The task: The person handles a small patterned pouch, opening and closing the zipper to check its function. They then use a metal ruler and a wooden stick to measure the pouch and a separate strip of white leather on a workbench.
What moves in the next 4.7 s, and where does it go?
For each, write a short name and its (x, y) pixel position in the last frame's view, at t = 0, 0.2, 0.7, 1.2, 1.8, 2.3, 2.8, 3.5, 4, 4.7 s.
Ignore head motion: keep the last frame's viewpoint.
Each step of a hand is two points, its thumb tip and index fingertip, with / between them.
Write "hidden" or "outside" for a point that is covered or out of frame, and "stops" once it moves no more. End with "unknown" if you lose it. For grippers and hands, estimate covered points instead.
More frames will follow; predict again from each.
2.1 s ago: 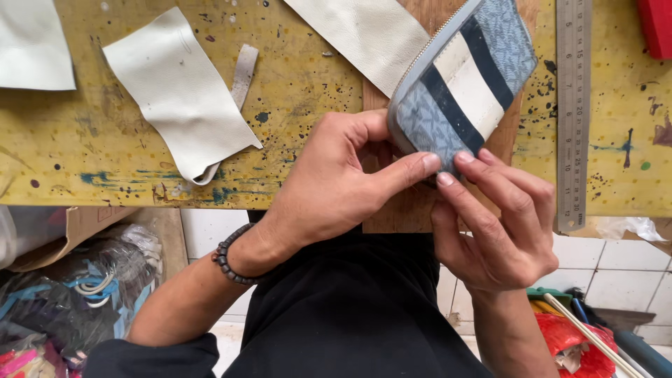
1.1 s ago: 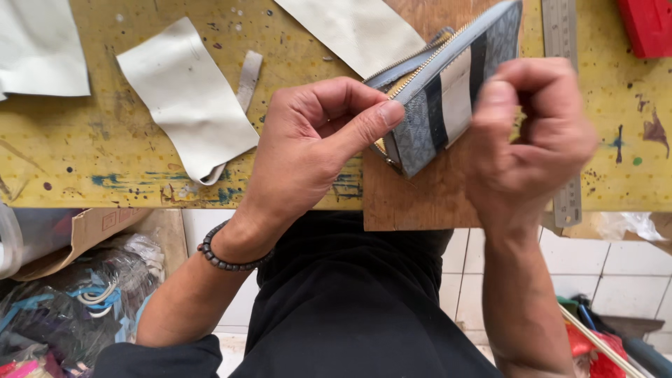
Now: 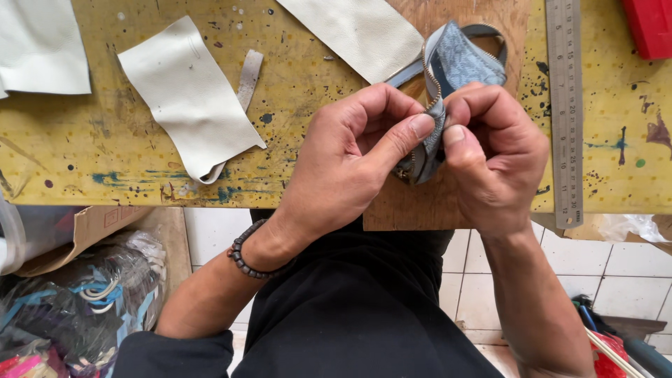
blue patterned zip pouch with stripes: (449, 97) (459, 94) (459, 93) (459, 97) (455, 101) (450, 105) (447, 108) (453, 113) (433, 115) (403, 114)
left hand: (430, 123)/(424, 130) (422, 120)/(419, 127) (407, 113)/(411, 119) (407, 115)/(412, 118) (397, 107)/(405, 115) (404, 114)/(406, 125) (383, 96)/(393, 108) (394, 111)/(397, 118) (377, 108)/(362, 88) (352, 83)/(355, 63)
right hand: (453, 126)/(451, 129) (470, 127)/(470, 131) (433, 126)/(435, 125) (434, 116)/(441, 116) (426, 111)/(430, 112) (436, 120)/(435, 131) (456, 107)/(458, 120) (418, 122)/(418, 129) (534, 84)/(535, 73) (456, 123)/(460, 120)

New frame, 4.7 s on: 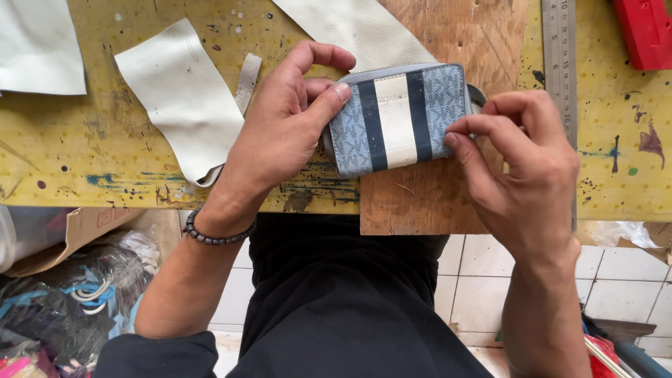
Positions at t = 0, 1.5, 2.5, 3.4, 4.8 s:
blue patterned zip pouch with stripes: (399, 120) (410, 112) (360, 142) (355, 165) (402, 160)
left hand: (349, 88)/(352, 68) (385, 119)/(376, 72) (313, 156)/(299, 109) (305, 159)/(304, 132) (446, 207)/(363, 87)
right hand: (452, 129)/(455, 127) (518, 58)/(514, 81) (390, 132)/(384, 117) (370, 146)/(370, 117) (453, 173)/(438, 150)

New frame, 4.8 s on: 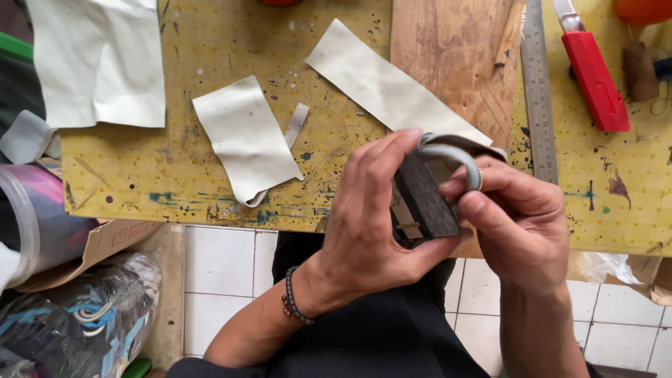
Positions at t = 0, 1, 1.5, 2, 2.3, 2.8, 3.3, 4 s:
blue patterned zip pouch with stripes: (433, 189) (438, 192) (433, 184) (428, 172) (429, 177) (429, 170) (430, 176) (433, 187)
left hand: (466, 225)/(414, 138) (457, 290)/(412, 180) (409, 169)/(425, 155) (422, 136)/(422, 150) (432, 145)/(426, 162) (415, 148)/(415, 161) (421, 179)/(410, 184) (426, 194)/(410, 202)
right hand: (469, 200)/(457, 183) (445, 201)/(449, 188) (445, 172)/(449, 144) (442, 150)/(472, 132) (444, 142)/(472, 140) (445, 192)/(459, 186) (471, 196)/(478, 194) (437, 217)/(452, 207)

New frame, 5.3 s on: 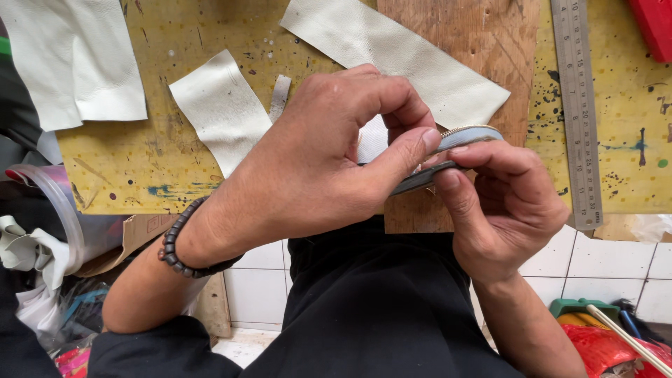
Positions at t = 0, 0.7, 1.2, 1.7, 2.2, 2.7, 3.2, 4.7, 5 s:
blue patterned zip pouch with stripes: (420, 158) (417, 155) (417, 155) (412, 152) (390, 153) (387, 151) (386, 150) (394, 163) (399, 165)
left hand: (431, 137)/(420, 148) (429, 132)/(420, 152) (431, 139)/(426, 156) (422, 159)/(413, 153) (406, 136)/(402, 139) (400, 164)/(394, 150) (383, 154)/(377, 135) (373, 174)/(389, 163) (380, 180)/(396, 164)
right hand: (447, 174)/(467, 159) (447, 165)/(465, 155) (441, 167)/(463, 159) (425, 166)/(450, 162) (418, 156)/(440, 132) (468, 124)/(477, 119) (408, 131)/(410, 123) (431, 156)/(440, 145) (429, 152)/(444, 147)

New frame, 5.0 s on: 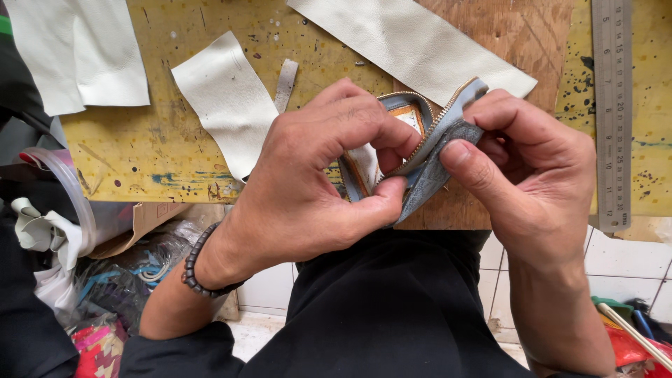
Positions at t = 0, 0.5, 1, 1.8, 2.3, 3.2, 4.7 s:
blue patterned zip pouch with stripes: (414, 160) (416, 160) (422, 163) (421, 157) (419, 153) (427, 157) (463, 142)
left hand: (394, 175)/(412, 159) (396, 176)/(414, 163) (411, 197)/(423, 175) (448, 187)/(434, 159) (434, 172)/(431, 167) (409, 202)/(411, 200) (439, 172)/(432, 168)
right hand: (447, 146)/(464, 140) (437, 145)/(461, 148) (454, 169)/(478, 127) (442, 162)/(473, 124) (443, 157)/(470, 142) (442, 179)/(477, 122) (479, 145)/(528, 98)

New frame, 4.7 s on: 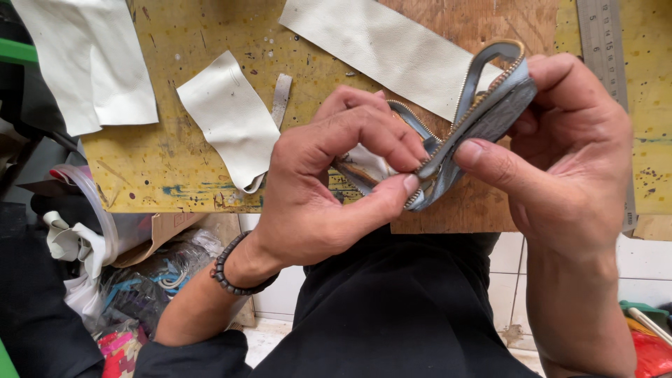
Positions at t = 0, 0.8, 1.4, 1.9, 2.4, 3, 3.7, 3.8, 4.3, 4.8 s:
left hand: (416, 177)/(405, 174) (435, 183)/(427, 160) (403, 189)/(406, 177) (411, 188)/(420, 180) (454, 204)/(424, 187) (447, 195)/(439, 180) (438, 169)/(433, 172) (446, 170)/(432, 168) (439, 190)/(430, 181) (436, 182)/(432, 179)
right hand: (460, 149)/(506, 102) (468, 140)/(514, 97) (469, 169)/(474, 125) (450, 192)/(464, 168) (451, 190)/(458, 159) (469, 179)/(471, 162) (464, 148)/(455, 147) (460, 146)/(452, 140) (463, 134)/(459, 118) (477, 153)/(472, 113)

